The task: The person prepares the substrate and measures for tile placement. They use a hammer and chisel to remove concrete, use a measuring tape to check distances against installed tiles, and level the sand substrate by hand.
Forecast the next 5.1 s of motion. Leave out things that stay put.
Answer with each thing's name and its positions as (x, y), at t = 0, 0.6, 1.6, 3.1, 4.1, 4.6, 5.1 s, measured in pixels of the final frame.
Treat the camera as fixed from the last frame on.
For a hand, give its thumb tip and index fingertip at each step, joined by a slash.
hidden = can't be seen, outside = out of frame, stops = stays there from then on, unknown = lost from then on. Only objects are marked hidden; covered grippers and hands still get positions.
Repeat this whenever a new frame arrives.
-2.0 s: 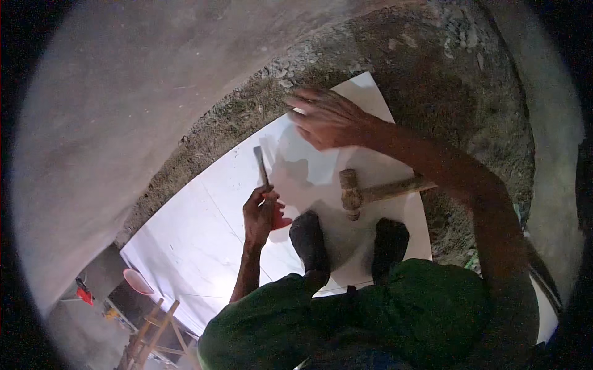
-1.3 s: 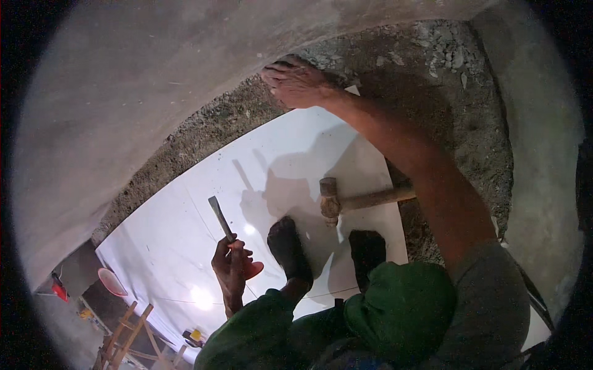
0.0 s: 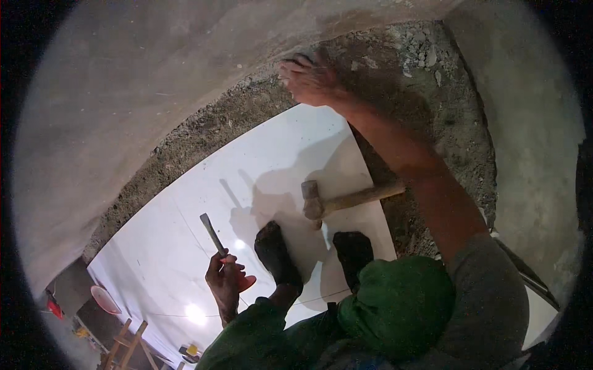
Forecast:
steel chisel with orange handle: (223, 253) (225, 256) (232, 244) (237, 237) (234, 234) (245, 225) (294, 205)
left hand: (231, 260)/(228, 253) (232, 258)/(232, 255) (237, 250)/(237, 246) (244, 242)/(243, 241) (241, 246)/(237, 236) (252, 238)/(249, 224) (297, 219)/(286, 214)
right hand: (292, 90)/(283, 75) (308, 68)/(313, 56) (315, 83)/(310, 76) (375, 48)/(381, 32) (387, 73)/(389, 58) (392, 217)/(400, 204) (410, 310)/(411, 301)

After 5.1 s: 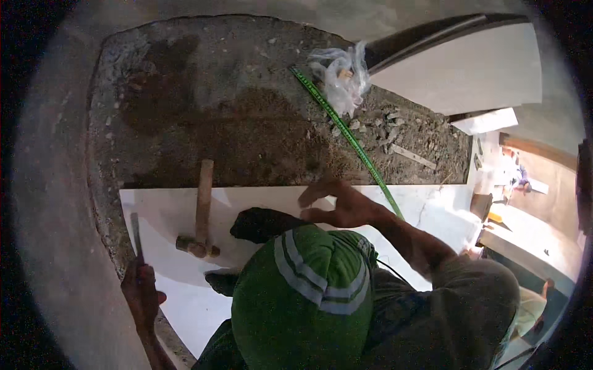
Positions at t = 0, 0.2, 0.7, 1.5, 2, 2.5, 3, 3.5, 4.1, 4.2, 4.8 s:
steel chisel with orange handle: (141, 260) (156, 250) (168, 270) (173, 280) (161, 275) (160, 271) (159, 279) (165, 292) (168, 282) (171, 281) (171, 278)
wooden-handled hammer: (203, 213) (203, 213) (203, 213) (213, 214) (240, 108) stops
green measuring tape strip: (376, 176) (376, 176) (376, 176) (376, 176) (376, 176) (354, 149) (203, 207) (158, 216) (144, 221) (143, 222) (149, 212)
left hand: (148, 266)/(149, 266) (166, 260)/(161, 255) (174, 274)/(175, 276) (180, 284)/(179, 282) (169, 277)/(169, 275) (164, 274)/(166, 272) (164, 282)/(166, 280) (170, 294)/(171, 291) (173, 284)/(174, 285) (177, 283)/(177, 285) (178, 282)/(174, 281)
right hand: (308, 218)/(304, 206) (304, 250)/(325, 252) (303, 216)/(310, 208) (218, 219)/(207, 204) (298, 105)/(306, 88) (365, 153)/(368, 152) (229, 190)/(233, 181) (176, 190)/(177, 187) (174, 194)/(175, 188) (174, 195)/(174, 189) (181, 191)/(182, 186)

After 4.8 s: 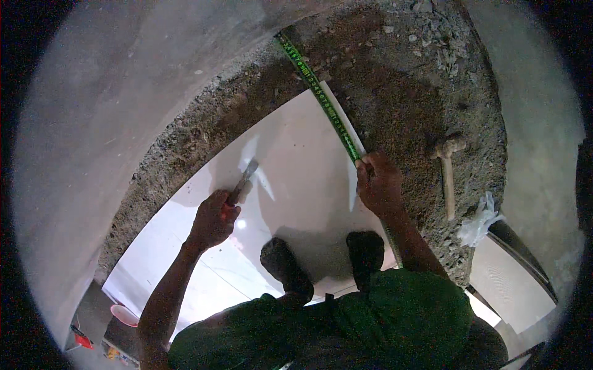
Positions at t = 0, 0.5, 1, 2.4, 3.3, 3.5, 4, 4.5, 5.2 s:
right hand: (361, 165)/(365, 162) (364, 170)/(367, 166) (363, 172)/(366, 168) (361, 168)/(365, 162) (361, 165)/(362, 162) (365, 168)/(366, 165) (362, 172)/(365, 166) (359, 176)/(362, 170) (348, 170)/(352, 165)

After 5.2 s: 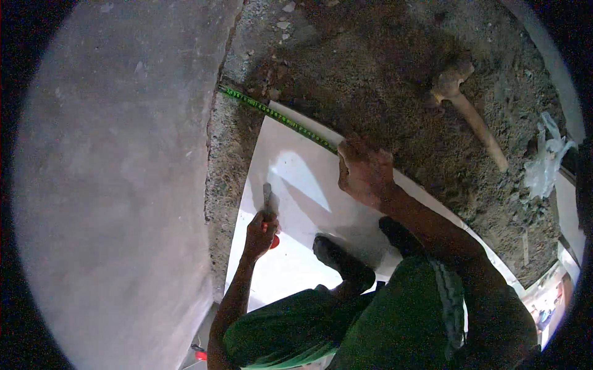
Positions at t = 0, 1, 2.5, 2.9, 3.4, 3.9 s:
steel chisel with orange handle: (268, 215) (264, 215) (255, 211) (261, 212) (268, 215) (277, 231)
green measuring tape strip: (338, 153) (340, 150) (353, 156) (362, 149) (374, 151) (363, 191)
left hand: (275, 222)/(274, 218) (276, 220)/(274, 217) (277, 219)/(278, 212) (283, 219)/(282, 215) (291, 211)/(288, 206) (292, 237)/(278, 226)
right hand: (347, 160)/(348, 154) (348, 151)/(347, 146) (357, 155)/(357, 149) (371, 158)/(370, 146) (382, 159)/(383, 147) (368, 195)/(373, 187)

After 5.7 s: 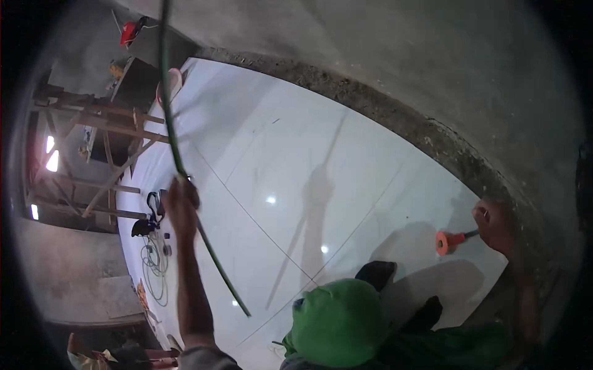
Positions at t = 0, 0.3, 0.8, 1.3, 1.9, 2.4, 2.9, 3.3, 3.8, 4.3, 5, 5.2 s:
green measuring tape strip: (182, 173) (283, 276) (354, 242) (368, 234) (368, 237) (363, 245) (362, 245) (359, 246) (358, 248) (360, 245) (403, 195) (403, 184)
left hand: (179, 177)/(187, 189) (279, 278)/(281, 289) (353, 243)/(348, 251) (368, 234)/(363, 249) (371, 238)/(363, 252) (362, 244)/(360, 257) (364, 244)/(359, 258) (362, 247)/(355, 259) (359, 247)/(356, 259) (362, 245)/(358, 258) (413, 188)/(406, 182) (410, 180)/(403, 176)
right hand: (478, 212)/(480, 212) (432, 221)/(437, 223) (437, 241)/(440, 245) (470, 220)/(471, 222) (480, 200)/(482, 202) stops

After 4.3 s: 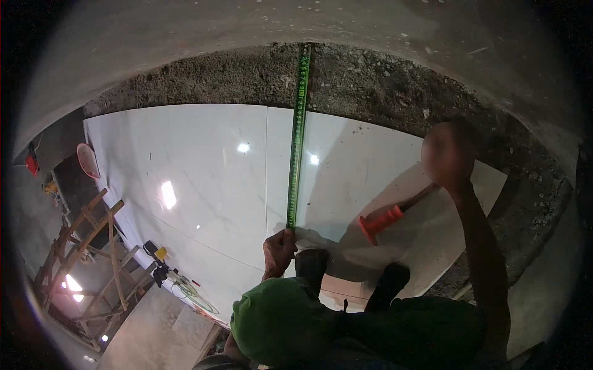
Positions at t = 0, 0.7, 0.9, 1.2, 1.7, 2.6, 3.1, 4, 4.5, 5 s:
green measuring tape strip: (290, 228) (295, 175) (290, 157) (285, 152) stops
left hand: (290, 230)/(295, 240) (305, 156)/(293, 150) (297, 147)/(287, 143) (293, 144)/(284, 141) stops

